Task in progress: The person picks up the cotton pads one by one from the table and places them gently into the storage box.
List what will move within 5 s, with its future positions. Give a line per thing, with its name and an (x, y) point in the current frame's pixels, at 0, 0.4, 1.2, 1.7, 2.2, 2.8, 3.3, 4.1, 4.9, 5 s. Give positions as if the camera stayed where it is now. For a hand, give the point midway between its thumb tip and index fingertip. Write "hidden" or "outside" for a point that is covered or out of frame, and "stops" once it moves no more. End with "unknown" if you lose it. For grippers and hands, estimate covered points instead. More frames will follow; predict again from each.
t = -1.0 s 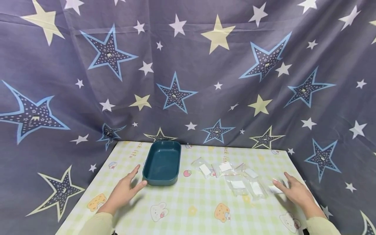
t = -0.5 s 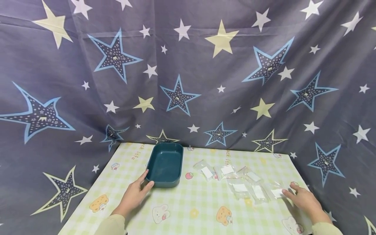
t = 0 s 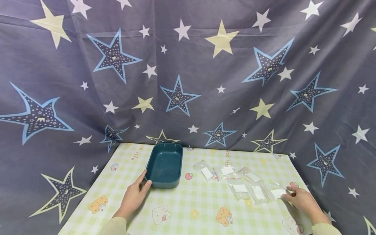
clear zip bag with white cotton pad: (276, 192) (277, 192) (274, 192) (273, 190) (273, 189) (276, 182) (275, 176) (265, 162) (249, 154) (248, 153)
right hand: (279, 190) (280, 193) (277, 192) (277, 190) (277, 186) (281, 176) (281, 172) (270, 159) (255, 151) (253, 151)

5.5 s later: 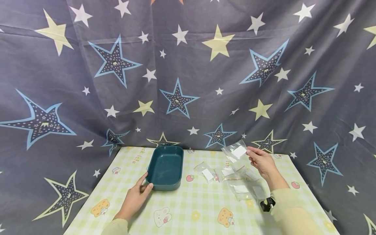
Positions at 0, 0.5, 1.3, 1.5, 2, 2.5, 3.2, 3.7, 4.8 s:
clear zip bag with white cotton pad: (236, 152) (226, 152) (217, 154) (216, 154) (212, 155) (209, 154) (203, 156) (196, 158) (174, 167)
right hand: (241, 148) (231, 148) (222, 149) (221, 149) (217, 149) (214, 149) (208, 151) (201, 153) (181, 162)

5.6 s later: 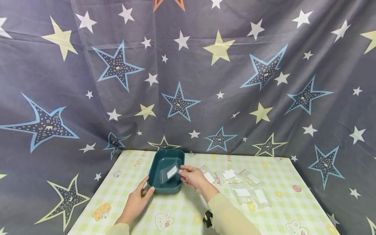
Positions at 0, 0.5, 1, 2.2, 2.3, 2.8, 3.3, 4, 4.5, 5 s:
right hand: (176, 167) (178, 169) (185, 170) (238, 170) (244, 171) (260, 184) (261, 195) (259, 198) (262, 196) (265, 192)

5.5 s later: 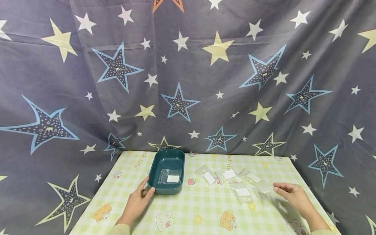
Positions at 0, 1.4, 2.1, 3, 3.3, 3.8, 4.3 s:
clear zip bag with white cotton pad: (264, 189) (258, 176) (256, 172) (251, 170) (249, 170) (245, 168) (239, 166)
right hand: (267, 184) (264, 171) (261, 167) (256, 165) (254, 165) (249, 164) (243, 162)

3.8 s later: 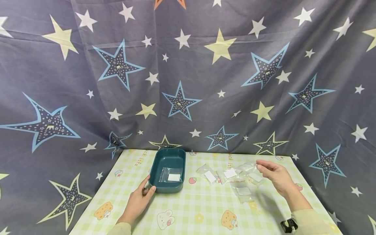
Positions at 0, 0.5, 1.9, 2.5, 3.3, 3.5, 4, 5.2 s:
clear zip bag with white cotton pad: (247, 168) (240, 166) (218, 162) (210, 163) (199, 167) (196, 168) (192, 171) (181, 174)
right hand: (251, 163) (245, 161) (223, 157) (215, 158) (203, 162) (200, 164) (195, 166) (183, 170)

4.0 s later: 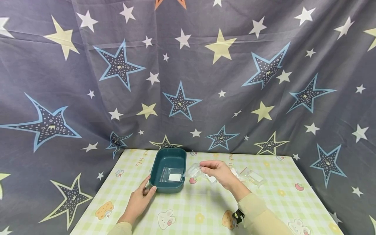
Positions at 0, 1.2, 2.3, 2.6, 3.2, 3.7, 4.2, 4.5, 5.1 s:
clear zip bag with white cotton pad: (192, 170) (182, 174) (176, 174) (174, 173) (172, 175) stops
right hand: (196, 166) (183, 170) (174, 176) (172, 180) (170, 185) (170, 184) (175, 179) (185, 174) (207, 170)

